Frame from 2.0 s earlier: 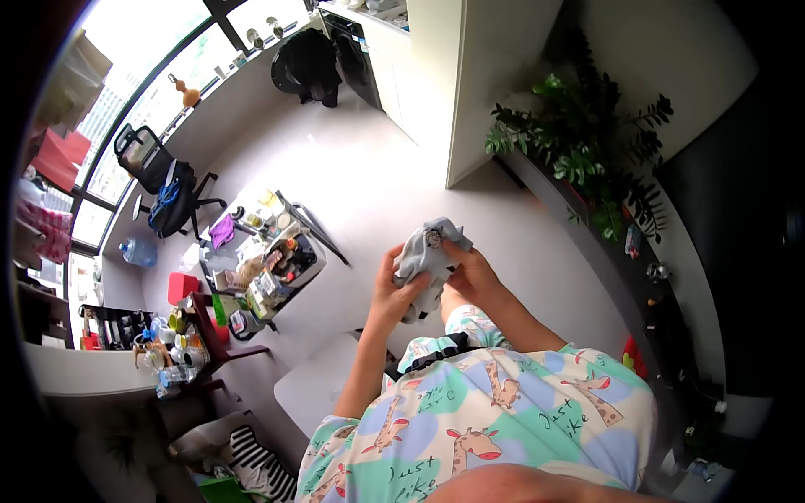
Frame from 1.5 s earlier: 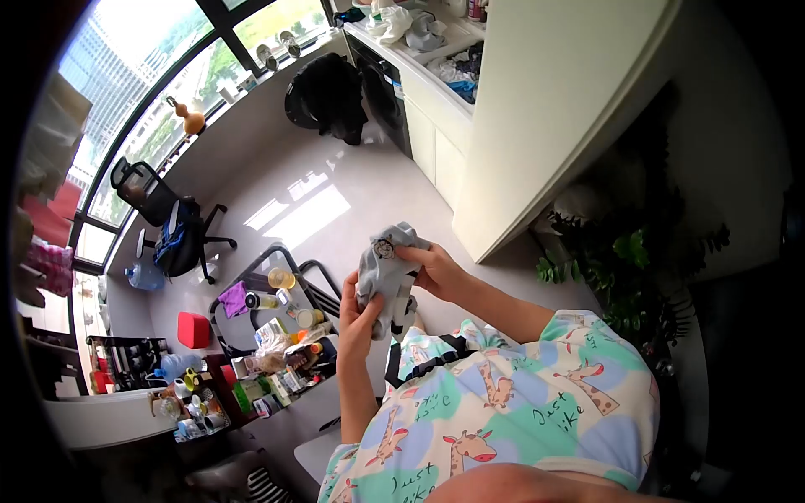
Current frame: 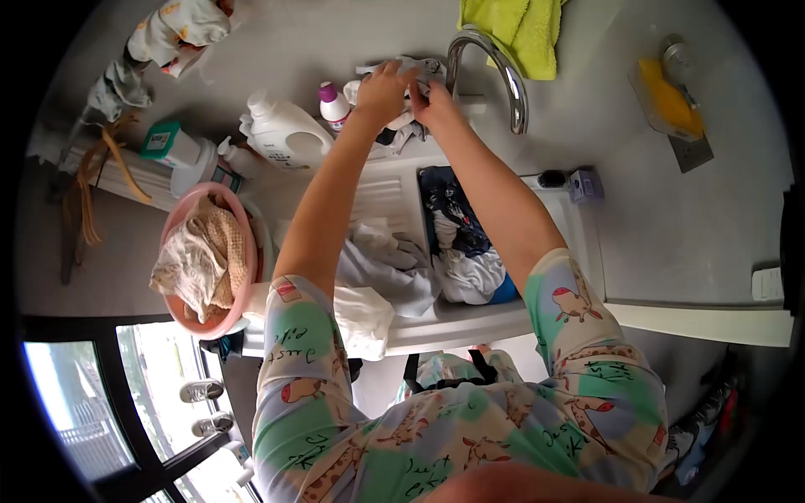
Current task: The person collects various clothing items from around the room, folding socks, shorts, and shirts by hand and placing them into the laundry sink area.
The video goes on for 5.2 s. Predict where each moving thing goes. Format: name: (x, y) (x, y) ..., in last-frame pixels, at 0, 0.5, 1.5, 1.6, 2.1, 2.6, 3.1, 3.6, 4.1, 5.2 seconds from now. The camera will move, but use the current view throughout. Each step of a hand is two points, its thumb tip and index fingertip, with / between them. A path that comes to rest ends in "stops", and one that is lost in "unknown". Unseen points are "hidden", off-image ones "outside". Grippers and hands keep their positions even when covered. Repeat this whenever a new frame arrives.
left hand: (396, 89)/(417, 66) (418, 108)/(428, 85) (692, 371)/(693, 371) (705, 362)/(706, 362) (733, 372)/(734, 374) (743, 364)/(743, 365) (750, 386)/(750, 387) unknown
right hand: (431, 75)/(421, 78) (471, 195)/(463, 192) (684, 383)/(683, 378) (693, 380)/(692, 376) (721, 379)/(720, 375) (738, 374)/(737, 372) (741, 388)/(740, 386) unknown

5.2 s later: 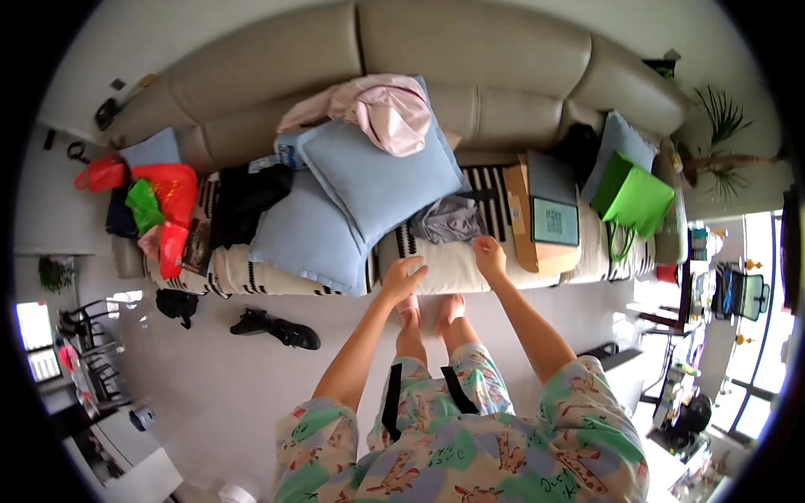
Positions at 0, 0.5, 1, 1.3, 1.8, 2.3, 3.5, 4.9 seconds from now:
grey underwear shorts: (447, 220) (445, 219) (459, 218) (487, 233) (554, 340) (549, 491) outside (669, 496)
left hand: (426, 267)/(421, 258) (441, 236)/(430, 229) (419, 236)/(412, 226) (426, 223)/(420, 222) (531, 305)/(537, 295) (579, 487)/(574, 487) outside (666, 500)/(669, 496)
right hand: (474, 244)/(477, 241) (463, 211)/(464, 204) (499, 223)/(508, 214) (555, 245)/(555, 238) (588, 375)/(586, 368) outside outside (677, 502)/(677, 499)

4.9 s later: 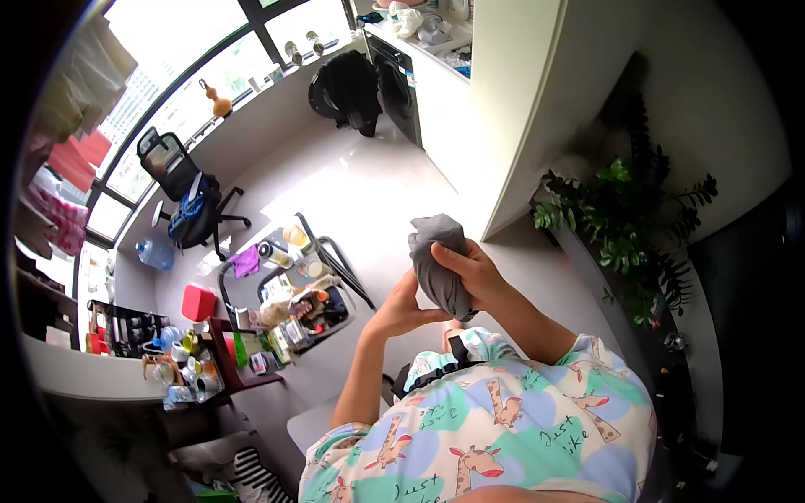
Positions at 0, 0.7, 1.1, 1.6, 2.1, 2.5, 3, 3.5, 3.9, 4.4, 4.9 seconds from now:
grey underwear shorts: (440, 262) (349, 85) (374, 35) outside outside outside hidden hidden hidden hidden hidden
left hand: (449, 319)/(438, 264) (327, 63)/(330, 54) (356, 22)/(353, 18) outside outside (408, 23)/(421, 21) (393, 80)/(438, 112) (469, 280)/(502, 368) outside outside unknown
right hand: (436, 243)/(423, 250) (364, 64)/(354, 74) (385, 15)/(381, 20) outside outside (410, 23)/(421, 22) (402, 92)/(431, 121) (476, 273)/(487, 366) outside outside unknown

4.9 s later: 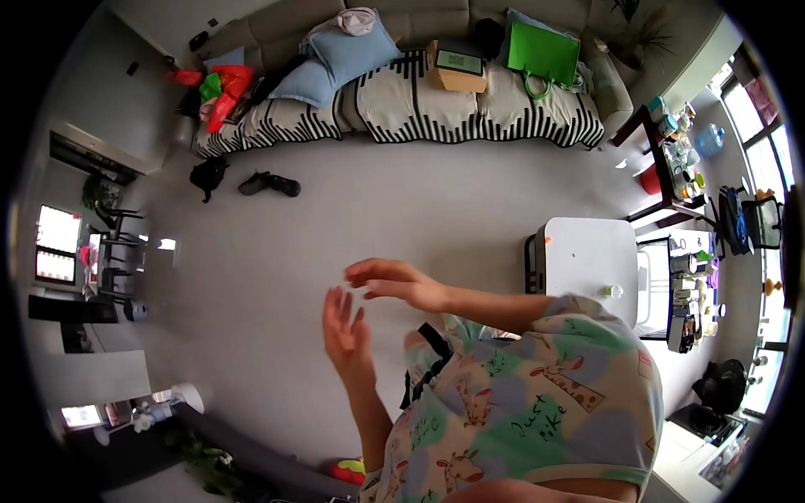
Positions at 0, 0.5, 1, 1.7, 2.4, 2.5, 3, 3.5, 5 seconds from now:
black drawstring shorts: (277, 78) (277, 78) (277, 78) (277, 78) (272, 79) (267, 74) (262, 72) (262, 56) (230, 111)
left hand: (360, 320)/(330, 293) (224, 148)/(225, 145) (241, 55)/(243, 52) (254, 57)/(258, 58) (263, 81)/(266, 85) (261, 80)/(264, 86) (256, 64)/(258, 67) (245, 58)/(245, 56) (253, 66)/(262, 94)
right hand: (368, 286)/(350, 274) (249, 129)/(246, 129) (249, 52)/(248, 55) (252, 51)/(254, 53) (290, 69)/(292, 67) (278, 67)/(281, 68) (270, 71)/(276, 73) (266, 42)/(260, 51) (209, 119)/(214, 119)

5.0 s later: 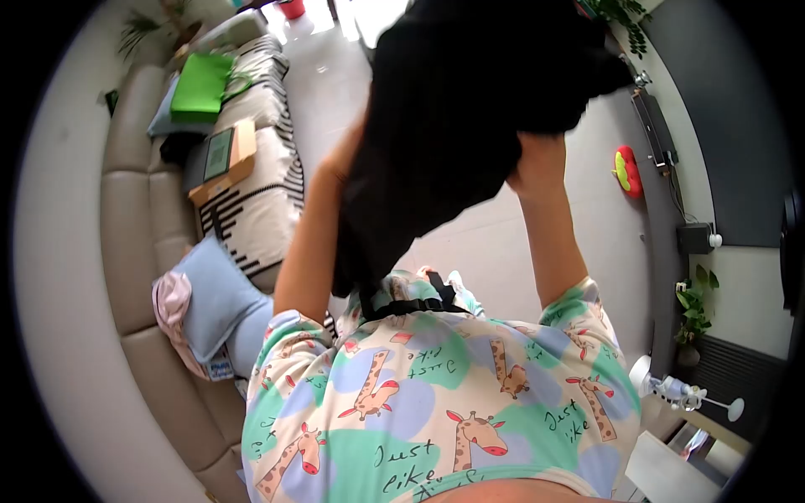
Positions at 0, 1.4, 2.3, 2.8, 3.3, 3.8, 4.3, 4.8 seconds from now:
black drawstring shorts: (459, 119) outside outside outside outside outside stops
left hand: (368, 78)/(408, 86) outside outside outside outside outside outside outside
right hand: (505, 114)/(506, 86) outside outside outside outside outside stops

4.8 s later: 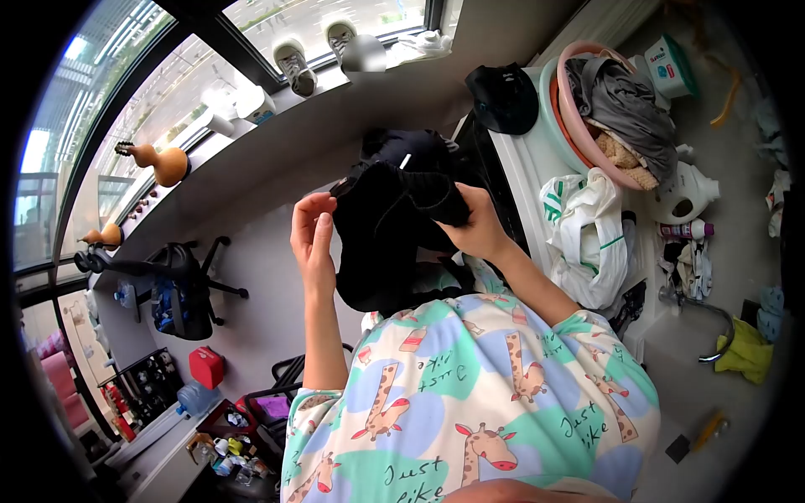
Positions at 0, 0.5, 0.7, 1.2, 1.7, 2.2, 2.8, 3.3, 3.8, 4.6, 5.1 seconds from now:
black drawstring shorts: (390, 233) (389, 265) (373, 274) (338, 286) (358, 256) (400, 253) (411, 261) (407, 259) (420, 244) stops
left hand: (324, 213)/(332, 195) (362, 255)/(377, 242) (339, 274)/(357, 250) (264, 285)/(275, 260) (331, 291)/(357, 238) (470, 291)/(458, 239) (479, 290)/(467, 243) (455, 271)/(447, 235) (429, 254)/(423, 231) stops
right hand: (432, 214)/(431, 204) (415, 310)/(401, 286) (432, 282)/(427, 269) (399, 293)/(388, 265) (392, 260)/(377, 238) (392, 214)/(390, 194) (404, 221)/(405, 206) (406, 260)/(407, 248) (524, 185)/(518, 186) (529, 169)/(533, 164) (534, 168)/(537, 161)

